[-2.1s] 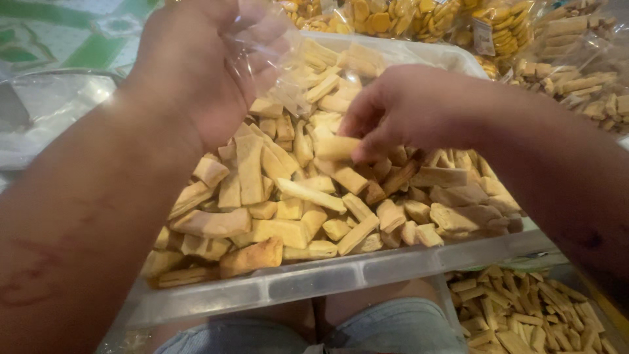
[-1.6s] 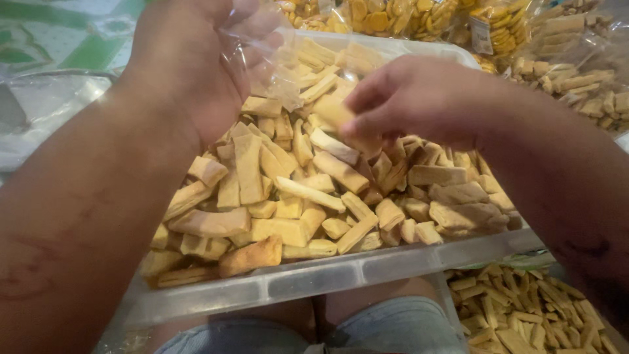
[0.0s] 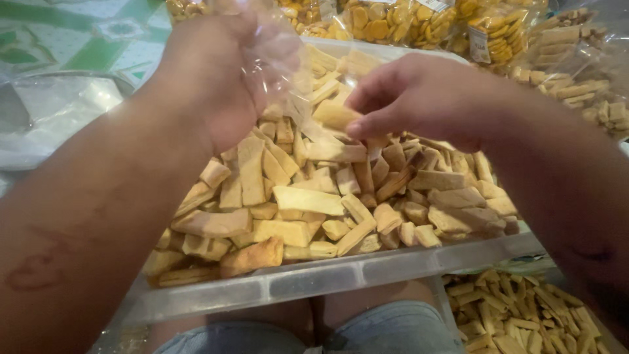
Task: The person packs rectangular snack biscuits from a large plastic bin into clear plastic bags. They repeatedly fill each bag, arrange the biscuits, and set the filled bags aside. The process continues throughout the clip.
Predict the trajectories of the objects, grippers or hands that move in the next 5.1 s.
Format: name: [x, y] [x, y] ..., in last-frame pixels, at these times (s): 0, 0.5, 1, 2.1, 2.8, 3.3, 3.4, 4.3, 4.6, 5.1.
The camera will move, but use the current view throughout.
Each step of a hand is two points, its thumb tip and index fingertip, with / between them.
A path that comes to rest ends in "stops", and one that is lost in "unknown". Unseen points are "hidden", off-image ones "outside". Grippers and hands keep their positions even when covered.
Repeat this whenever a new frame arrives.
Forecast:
clear plastic bag: [277, 67] [271, 65] [224, 66] [249, 83] [248, 82] [246, 82] [244, 75] [309, 93] [319, 72] [327, 70]
stack of rectangular biscuits: [336, 116] [317, 145] [322, 162] [315, 99] [312, 110] [343, 80] [357, 76] [400, 78] [366, 121] [352, 148]
left hand: [253, 12]/[265, 24] [244, 21]/[266, 31] [183, 26]/[209, 29] [196, 43]/[222, 46] [196, 40]/[223, 42] [186, 53]/[227, 42] [189, 38]/[230, 26] [261, 59]/[287, 71] [246, 54]/[269, 52] [313, 56]/[278, 17]
right hand: [342, 135]/[339, 122] [317, 153]/[326, 153] [334, 172]/[324, 146] [338, 99]/[316, 95] [326, 119]/[305, 87] [343, 95]/[330, 59] [381, 98]/[368, 77] [413, 93]/[397, 66] [387, 137]/[369, 104] [381, 163]/[358, 70]

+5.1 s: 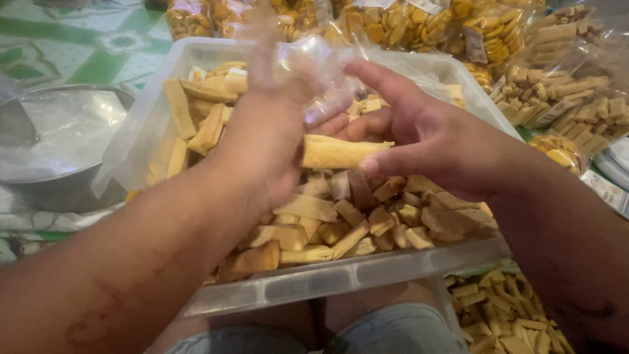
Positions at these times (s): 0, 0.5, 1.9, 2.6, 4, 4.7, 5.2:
clear plastic bag: [319, 79] [310, 93] [289, 92] [273, 76] [356, 98] [418, 119] [392, 133]
stack of rectangular biscuits: [344, 153] [379, 152] [350, 132] [334, 109] [334, 123] [373, 148] [352, 152]
left hand: [304, 67]/[271, 30] [282, 79]/[284, 69] [325, 101]/[333, 109] [300, 79]/[312, 86] [321, 90]/[335, 91] [350, 105]/[371, 126] [352, 109]/[363, 124]
right hand: [371, 168]/[349, 78] [409, 164]/[375, 152] [356, 152]/[341, 109] [341, 140]/[341, 78] [360, 133]/[357, 107] [424, 121]/[406, 102] [407, 135]/[399, 126]

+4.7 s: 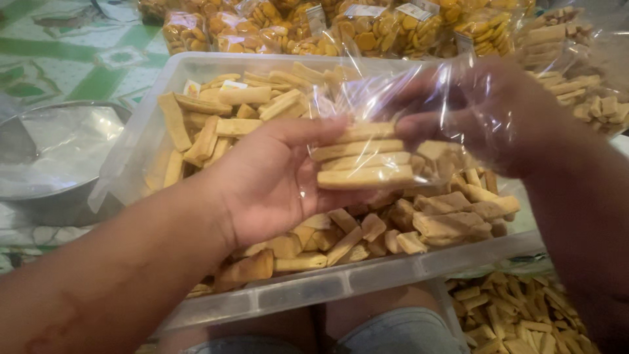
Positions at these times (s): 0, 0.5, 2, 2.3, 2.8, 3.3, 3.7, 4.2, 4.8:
clear plastic bag: [403, 128] [381, 142] [317, 105] [309, 97] [313, 110] [320, 111] [315, 103] stops
stack of rectangular biscuits: [362, 157] [343, 162] [299, 131] [295, 125] [302, 136] [306, 138] [299, 131] stops
wide tan biscuit: hidden hidden [408, 46] [421, 98] [385, 147] [381, 151] [380, 134] [377, 156] [374, 160]
left hand: [336, 118]/[359, 136] [338, 121]/[351, 134] [282, 87]/[297, 89] [268, 79]/[276, 86] [282, 89]/[286, 94] [286, 92]/[286, 94] [277, 89]/[283, 90] stops
right hand: [410, 129]/[392, 112] [396, 143]/[388, 134] [458, 50]/[454, 45] [447, 62]/[429, 64] [380, 116]/[371, 94] [364, 125]/[359, 116] [377, 136]/[371, 113] [374, 156]/[363, 135] [381, 151]/[393, 138]

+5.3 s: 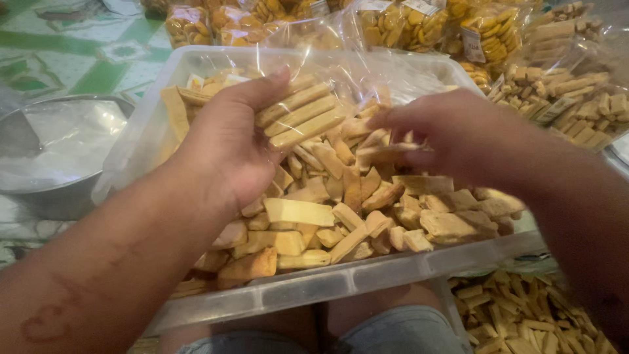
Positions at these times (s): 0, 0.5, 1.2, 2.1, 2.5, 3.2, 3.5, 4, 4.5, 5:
clear plastic bag: [314, 87] [352, 101] [368, 108] [337, 95] [325, 83] [367, 111] [376, 123] [330, 92] [313, 84] [326, 85]
stack of rectangular biscuits: [300, 115] [330, 132] [336, 135] [313, 125] [303, 116] [336, 142] [339, 152] [308, 121] [293, 112] [305, 116]
thin rectangular biscuit: [388, 152] [411, 60] [391, 63] [314, 82] [305, 80] [350, 98] [360, 110] [314, 80] [294, 71] [285, 85]
browned biscuit stick: [383, 196] [383, 196] [383, 196] [383, 196] [385, 169] [388, 83] [375, 91] [316, 65] [294, 53] [298, 57]
yellow biscuit stick: hidden hidden hidden hidden [310, 194] [310, 194] [310, 194] [310, 194] [300, 199] [432, 69]
left hand: [279, 72]/[288, 78] [316, 88]/[315, 88] [320, 90]/[330, 97] [304, 76]/[309, 89] [289, 71]/[295, 78] [333, 81]/[343, 92] [343, 97]/[354, 109] [295, 60]/[305, 72] [269, 52]/[288, 60] [269, 62]/[289, 66]
right hand: [389, 159]/[376, 139] [439, 54]/[438, 47] [421, 75]/[422, 60] [416, 102]/[414, 94] [405, 137]/[396, 134] [424, 95]/[424, 75] [407, 100]/[400, 90] [407, 118]/[397, 111] [312, 210]/[295, 191] [456, 66]/[453, 62]

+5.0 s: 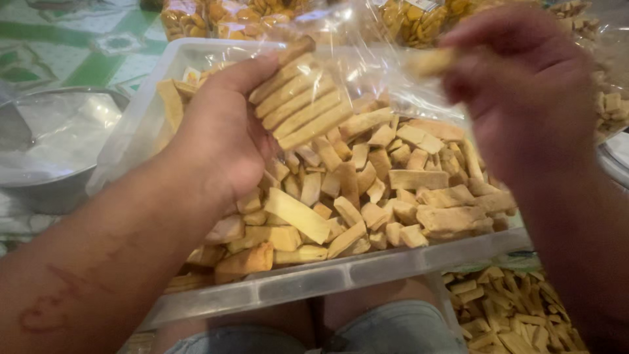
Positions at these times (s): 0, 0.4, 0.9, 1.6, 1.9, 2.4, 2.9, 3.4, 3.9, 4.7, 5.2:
clear plastic bag: [324, 79] [334, 90] [343, 97] [357, 105] [347, 121] [341, 131] [343, 138] [343, 137] [344, 128] [345, 132] [346, 135]
stack of rectangular biscuits: [303, 110] [310, 122] [315, 128] [325, 137] [315, 146] [311, 153] [312, 161] stops
thin rectangular biscuit: [282, 78] [299, 85] [314, 87] [331, 91] [326, 107] [324, 119] [323, 128] [328, 133] [331, 129] [318, 124] [322, 128]
browned biscuit stick: [296, 50] [314, 62] [325, 67] [338, 73] [332, 90] [334, 103] [333, 114] [337, 118] [341, 114] [331, 107] [332, 111]
yellow biscuit stick: [430, 63] [408, 47] [410, 51] [350, 53] [327, 75] [329, 81] [331, 93] [324, 93] [326, 85] [315, 85] [307, 89]
left hand: [267, 55]/[286, 59] [286, 55]/[298, 63] [299, 59]/[307, 72] [313, 63]/[329, 72] [313, 73]/[325, 84] [317, 82]/[329, 97] [319, 80]/[335, 100] [322, 98]/[334, 106] [323, 101]/[333, 86] [311, 85]/[325, 99] [315, 89]/[332, 100]
right hand: [454, 60]/[451, 56] [431, 58]/[417, 39] [434, 65]/[441, 55] [396, 81]/[396, 60] [385, 104]/[367, 90] [372, 118]/[355, 105] [363, 126]/[357, 115] [366, 132]/[367, 122] [380, 124]/[369, 114] [381, 130]/[357, 110] [384, 131]/[350, 105]

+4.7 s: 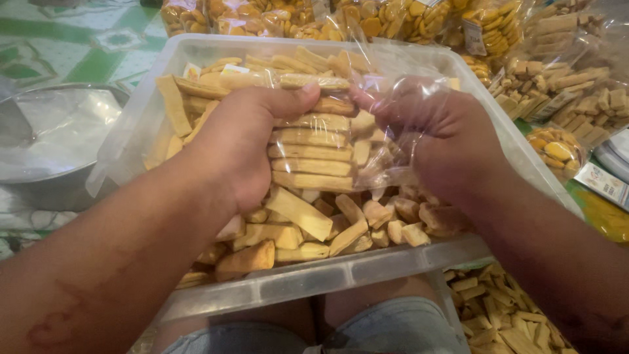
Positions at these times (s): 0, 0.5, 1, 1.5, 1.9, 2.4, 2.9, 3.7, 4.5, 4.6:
clear plastic bag: [346, 130] [348, 133] [340, 133] [318, 100] [318, 100] [312, 93] [303, 90] [347, 128] [344, 147] [345, 149]
stack of rectangular biscuits: [312, 155] [313, 157] [305, 157] [285, 126] [286, 127] [284, 123] [279, 120] [315, 152] [318, 178] [315, 180]
thin rectangular biscuit: [319, 122] [323, 126] [315, 124] [290, 92] [291, 92] [286, 87] [278, 84] [326, 118] [324, 157] [323, 159]
browned biscuit stick: [332, 105] [334, 109] [330, 109] [301, 73] [302, 73] [296, 70] [285, 65] [335, 103] hidden hidden
yellow biscuit stick: [316, 83] [308, 86] [305, 81] [262, 57] [264, 56] [258, 52] [246, 52] [300, 79] [310, 104] [310, 106]
flat pale yellow biscuit: [300, 212] [300, 212] [300, 212] [300, 212] [300, 212] [296, 213] [368, 68] [368, 91] [362, 118] [358, 121]
left hand: [312, 83]/[326, 96] [316, 87]/[333, 98] [319, 85]/[334, 95] [277, 60]/[288, 58] [279, 58]/[289, 56] [272, 53]/[283, 55] [261, 50]/[268, 52] [314, 82]/[314, 76] [345, 123]/[329, 94] [343, 122]/[328, 95]
right hand: [383, 128]/[358, 108] [386, 129]/[351, 103] [377, 141]/[347, 97] [423, 152]/[408, 154] [404, 177]/[408, 166] [319, 231]/[300, 194] [387, 97]/[373, 99] [406, 99]/[408, 95] [400, 130]/[391, 115] [399, 134]/[391, 123]

